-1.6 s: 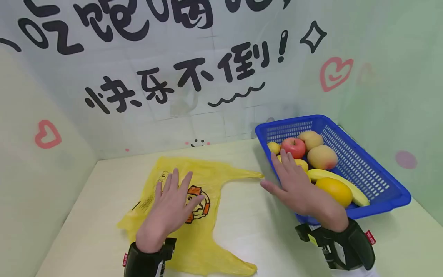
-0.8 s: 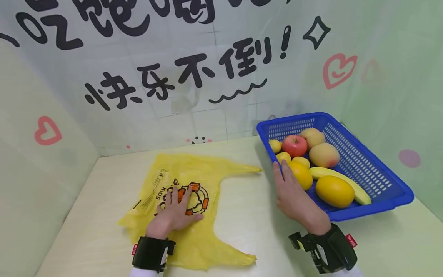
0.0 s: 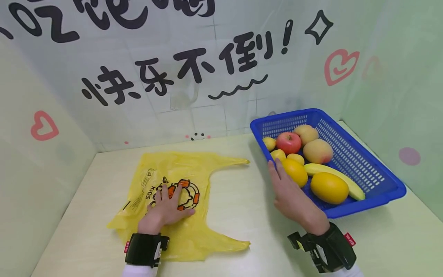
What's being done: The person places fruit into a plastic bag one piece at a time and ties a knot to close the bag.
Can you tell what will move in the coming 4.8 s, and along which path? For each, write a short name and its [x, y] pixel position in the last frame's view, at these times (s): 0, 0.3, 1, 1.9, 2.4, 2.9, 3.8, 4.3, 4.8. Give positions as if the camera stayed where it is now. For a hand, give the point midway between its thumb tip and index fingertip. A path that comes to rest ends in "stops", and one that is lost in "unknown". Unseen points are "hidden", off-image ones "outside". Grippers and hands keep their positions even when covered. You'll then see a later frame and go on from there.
yellow plastic bag: hidden hidden [171, 206] [169, 206] [171, 205] [178, 195] [185, 194] [183, 197] [187, 194]
blue plastic basket: [325, 162] [320, 161] [314, 162] [311, 165] stops
right hand: [269, 175] [269, 177] [267, 178] [241, 181] [207, 191] [195, 193] [207, 190] [250, 177] [266, 139]

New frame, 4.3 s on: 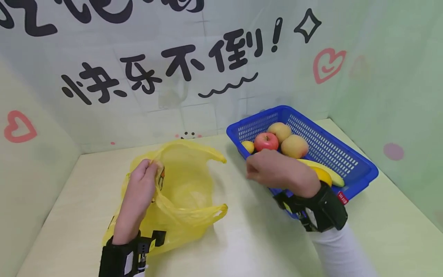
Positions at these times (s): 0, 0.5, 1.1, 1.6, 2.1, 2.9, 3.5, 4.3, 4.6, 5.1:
yellow plastic bag: [174, 199] [178, 196] [179, 201] [184, 201] [183, 202] [177, 202] [175, 200] [180, 198] stops
red apple: [267, 143] [267, 143] [265, 144] [256, 130] [204, 172] [181, 197] [182, 202] [183, 207] stops
left hand: [157, 167] [168, 164] [171, 164] [173, 165] [175, 163] [172, 163] [162, 161] [152, 160] stops
right hand: [243, 177] [257, 137] [256, 143] [246, 129] [195, 168] [180, 198] [171, 217] [177, 212] [183, 205] [242, 161]

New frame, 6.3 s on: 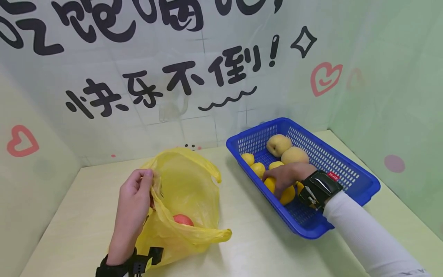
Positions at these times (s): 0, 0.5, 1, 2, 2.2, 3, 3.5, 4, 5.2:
orange: [280, 189] [281, 189] [284, 177] [220, 165] [207, 172] [181, 194] [176, 198] [178, 204] [183, 207]
right hand: [264, 190] [266, 192] [268, 179] [207, 165] [194, 171] [174, 195] [171, 198] [173, 203] [180, 199]

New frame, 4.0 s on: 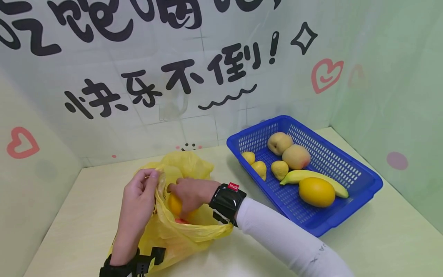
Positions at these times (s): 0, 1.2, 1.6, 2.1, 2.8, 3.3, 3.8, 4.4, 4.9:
orange: [317, 192] [317, 192] [317, 192] [317, 192] [317, 192] [315, 197] [313, 194] [285, 154] [222, 155]
left hand: [160, 171] [162, 171] [162, 172] [163, 172] [163, 173] [163, 173] [159, 172] [145, 173] [140, 175]
right hand: [174, 203] [181, 198] [206, 186] [262, 170] [297, 183] [296, 195] [295, 193] [270, 153] [212, 152]

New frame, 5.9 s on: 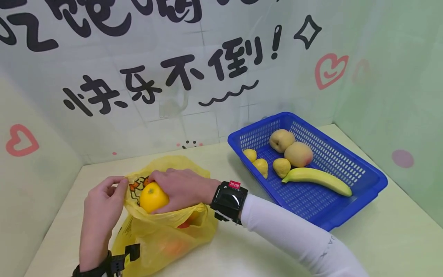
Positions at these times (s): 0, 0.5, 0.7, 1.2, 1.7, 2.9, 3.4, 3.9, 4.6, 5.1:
orange: [155, 198] [150, 203] [153, 204] [153, 207] [153, 207] [158, 207] stops
pale peach: [298, 154] [298, 154] [298, 154] [298, 154] [298, 154] [298, 154] [298, 154] [297, 153] [297, 153] [291, 133]
right hand: [152, 195] [151, 199] [153, 201] [150, 207] [150, 205] [240, 133] [282, 138] [291, 152] [288, 153] [286, 131]

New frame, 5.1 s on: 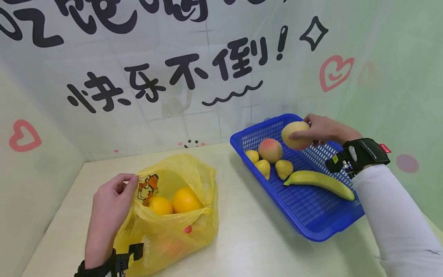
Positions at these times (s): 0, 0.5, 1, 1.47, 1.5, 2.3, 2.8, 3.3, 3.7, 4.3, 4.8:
pale peach: [297, 135] [262, 128] [208, 158] [173, 184] [172, 184] [164, 178] [164, 180] [163, 184] [162, 184] [158, 185] [158, 185]
right hand: [290, 133] [256, 124] [205, 154] [174, 180] [172, 180] [164, 176] [166, 177] [166, 182] [166, 182] [189, 158] [250, 133]

